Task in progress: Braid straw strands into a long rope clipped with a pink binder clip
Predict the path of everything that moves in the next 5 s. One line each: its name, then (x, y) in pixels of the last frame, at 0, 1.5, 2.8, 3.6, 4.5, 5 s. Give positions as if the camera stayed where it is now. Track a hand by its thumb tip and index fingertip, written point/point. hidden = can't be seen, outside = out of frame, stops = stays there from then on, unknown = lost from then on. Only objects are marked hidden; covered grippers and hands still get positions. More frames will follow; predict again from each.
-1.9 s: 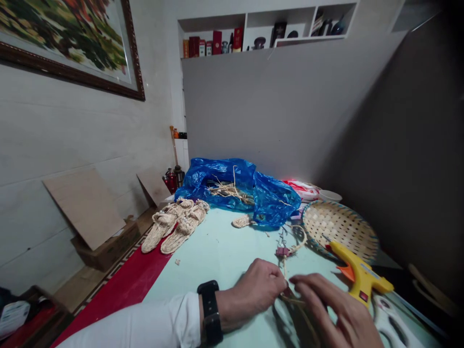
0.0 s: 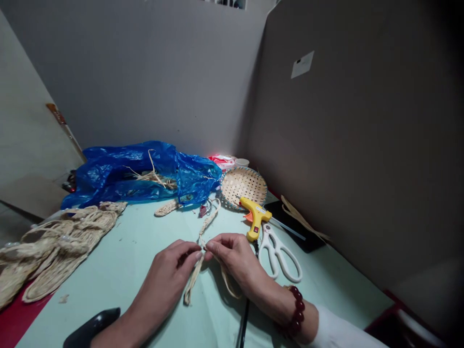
braided straw rope: (202, 240) (199, 215) (192, 199) (193, 204) (199, 206) (200, 207)
left hand: (203, 249)/(205, 260) (196, 226)/(191, 237) (194, 206)/(191, 213) (194, 211)/(190, 218) (194, 214)/(198, 218) (186, 218)/(193, 219)
right hand: (207, 242)/(207, 259) (223, 187)/(220, 192) (214, 207)/(204, 203) (203, 205)/(202, 211) (205, 206)/(206, 210) (206, 206)/(207, 212)

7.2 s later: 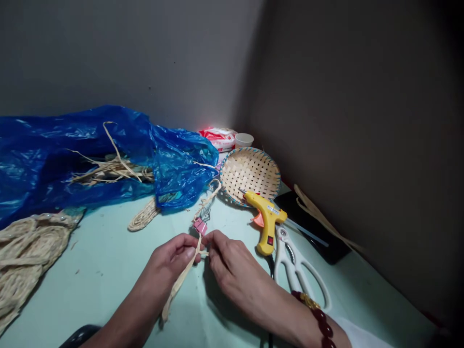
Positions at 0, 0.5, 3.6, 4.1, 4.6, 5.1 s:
braided straw rope: (199, 237) (201, 239) hidden (208, 239) (193, 242) (199, 247)
right hand: (211, 249)/(205, 257) (215, 254)/(217, 268) unknown

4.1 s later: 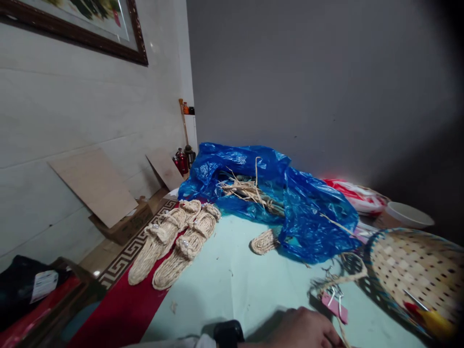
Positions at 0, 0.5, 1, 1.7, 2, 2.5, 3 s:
braided straw rope: (341, 327) (334, 319) (352, 338) (363, 344) (354, 339) (351, 340) outside

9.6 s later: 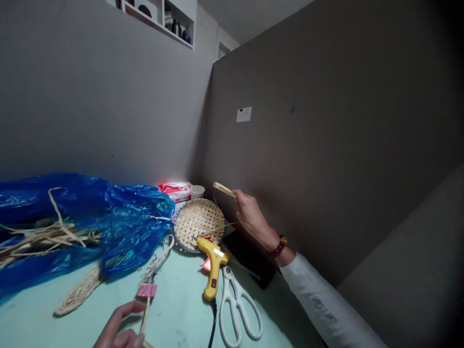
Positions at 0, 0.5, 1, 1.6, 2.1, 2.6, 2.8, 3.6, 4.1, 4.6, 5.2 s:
braided straw rope: hidden (145, 314) (144, 307) (144, 308) (145, 307) (145, 305) (145, 304) (144, 304) (143, 310) (147, 307) (145, 312)
wide dried straw husk: (231, 193) (168, 306) (163, 331) (158, 327) (162, 326) (161, 331) (161, 334) (163, 332) (160, 341) outside (290, 223)
right hand: (238, 203)/(229, 201) (166, 305)/(169, 320) (161, 324)/(173, 340) (159, 329)/(167, 333) (163, 317)/(169, 308) (155, 335)/(160, 315) (157, 337)/(158, 320) (158, 330)/(166, 314) (161, 339)/(162, 336) outside/(161, 334) (275, 228)/(274, 223)

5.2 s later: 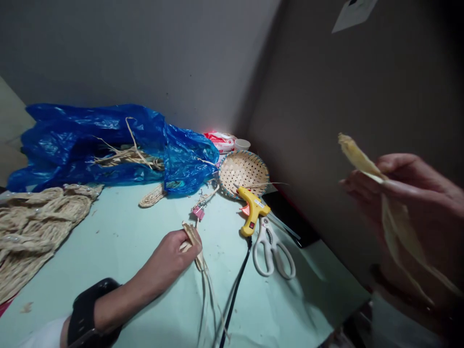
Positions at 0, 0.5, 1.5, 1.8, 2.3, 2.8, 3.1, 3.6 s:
wide dried straw husk: (381, 189) (295, 209) stops
thin straw strip: (203, 266) (203, 263) (241, 240) (216, 232) (206, 235) (207, 238) (215, 221) (200, 241)
left hand: (206, 243)/(197, 253) (205, 244)/(199, 250) (203, 238)/(205, 234) (200, 236)/(196, 230) (205, 236)/(202, 241) (206, 236)/(203, 241) (207, 237)/(203, 241) (204, 235)/(198, 237)
right hand: (372, 181)/(370, 175) (240, 252)/(217, 246) (226, 211)/(224, 226) (216, 229)/(216, 247) (214, 238)/(205, 239) (221, 247)/(212, 252) (221, 222)/(221, 229) (213, 254)/(209, 268)

